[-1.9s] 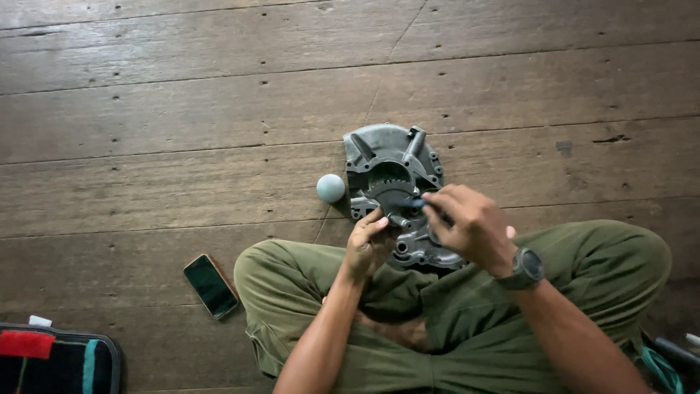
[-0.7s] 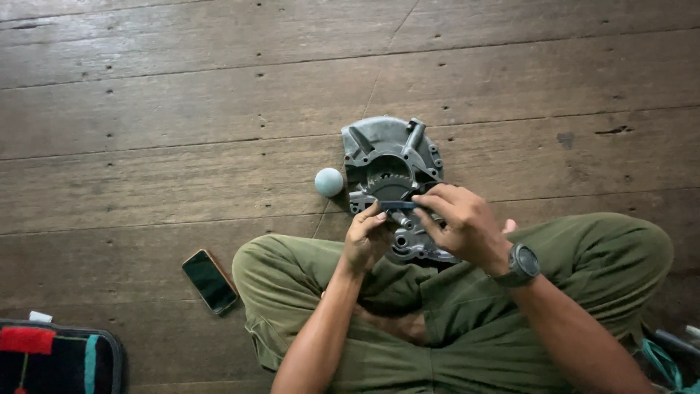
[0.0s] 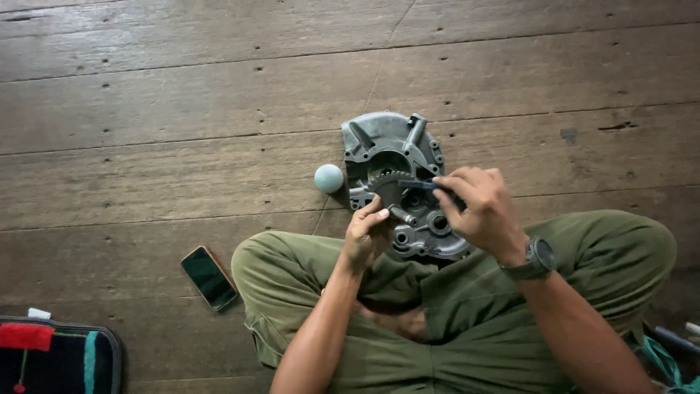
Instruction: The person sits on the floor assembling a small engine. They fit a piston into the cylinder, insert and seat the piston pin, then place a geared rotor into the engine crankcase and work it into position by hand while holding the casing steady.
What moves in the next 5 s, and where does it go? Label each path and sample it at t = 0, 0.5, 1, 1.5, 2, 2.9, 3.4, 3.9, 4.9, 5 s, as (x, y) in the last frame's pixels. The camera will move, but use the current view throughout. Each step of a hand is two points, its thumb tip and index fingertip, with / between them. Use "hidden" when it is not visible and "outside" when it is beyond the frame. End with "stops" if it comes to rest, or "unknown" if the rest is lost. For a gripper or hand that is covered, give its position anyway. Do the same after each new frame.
small blue-handled brush: (431, 187) (425, 191) (420, 194) (414, 199) (409, 202) (419, 195) (427, 185) (417, 199) (425, 187) (426, 186)
right hand: (434, 198)/(435, 184) (430, 202)/(430, 187) (425, 204)/(425, 189) (424, 206)/(422, 192) (421, 207)/(419, 193) (429, 200)/(427, 187) (433, 196)/(433, 184) (428, 202)/(427, 190) (431, 197)/(433, 184) (432, 197)/(433, 184)

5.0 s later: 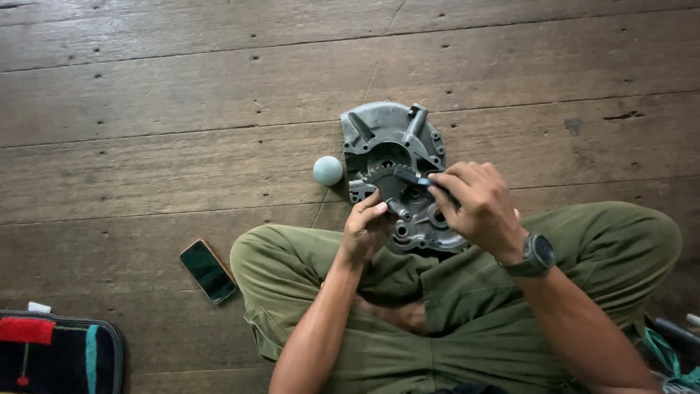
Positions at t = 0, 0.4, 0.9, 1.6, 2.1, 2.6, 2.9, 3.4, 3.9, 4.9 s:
small blue-handled brush: (424, 182) (424, 186) (415, 197) (424, 189) (415, 201) (420, 192) (413, 201) (418, 193) (427, 186) (445, 173)
right hand: (430, 193)/(432, 180) (430, 196)/(429, 182) (425, 204)/(423, 190) (428, 199)/(429, 186) (426, 204)/(425, 192) (428, 199)/(427, 187) (424, 202)/(422, 191) (429, 199)/(428, 186) (438, 192)/(438, 178) (452, 184)/(450, 172)

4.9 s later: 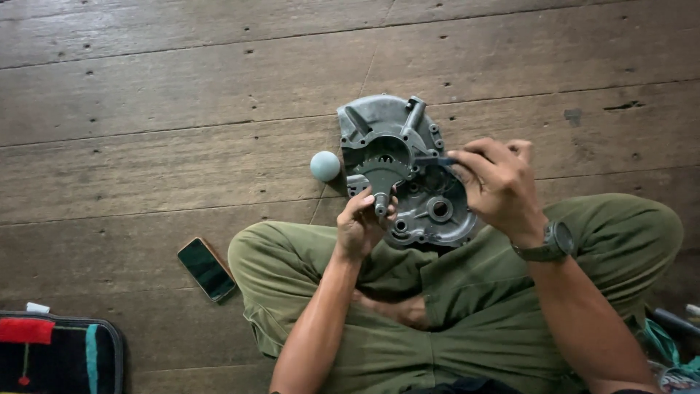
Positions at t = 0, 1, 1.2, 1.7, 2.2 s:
small blue-handled brush: (444, 161) (425, 180) (440, 164) (436, 170) (424, 180)
right hand: (451, 172)/(449, 160) (443, 182)/(435, 169) (451, 173)/(447, 160) (447, 178)/(441, 165) (440, 186)/(428, 171)

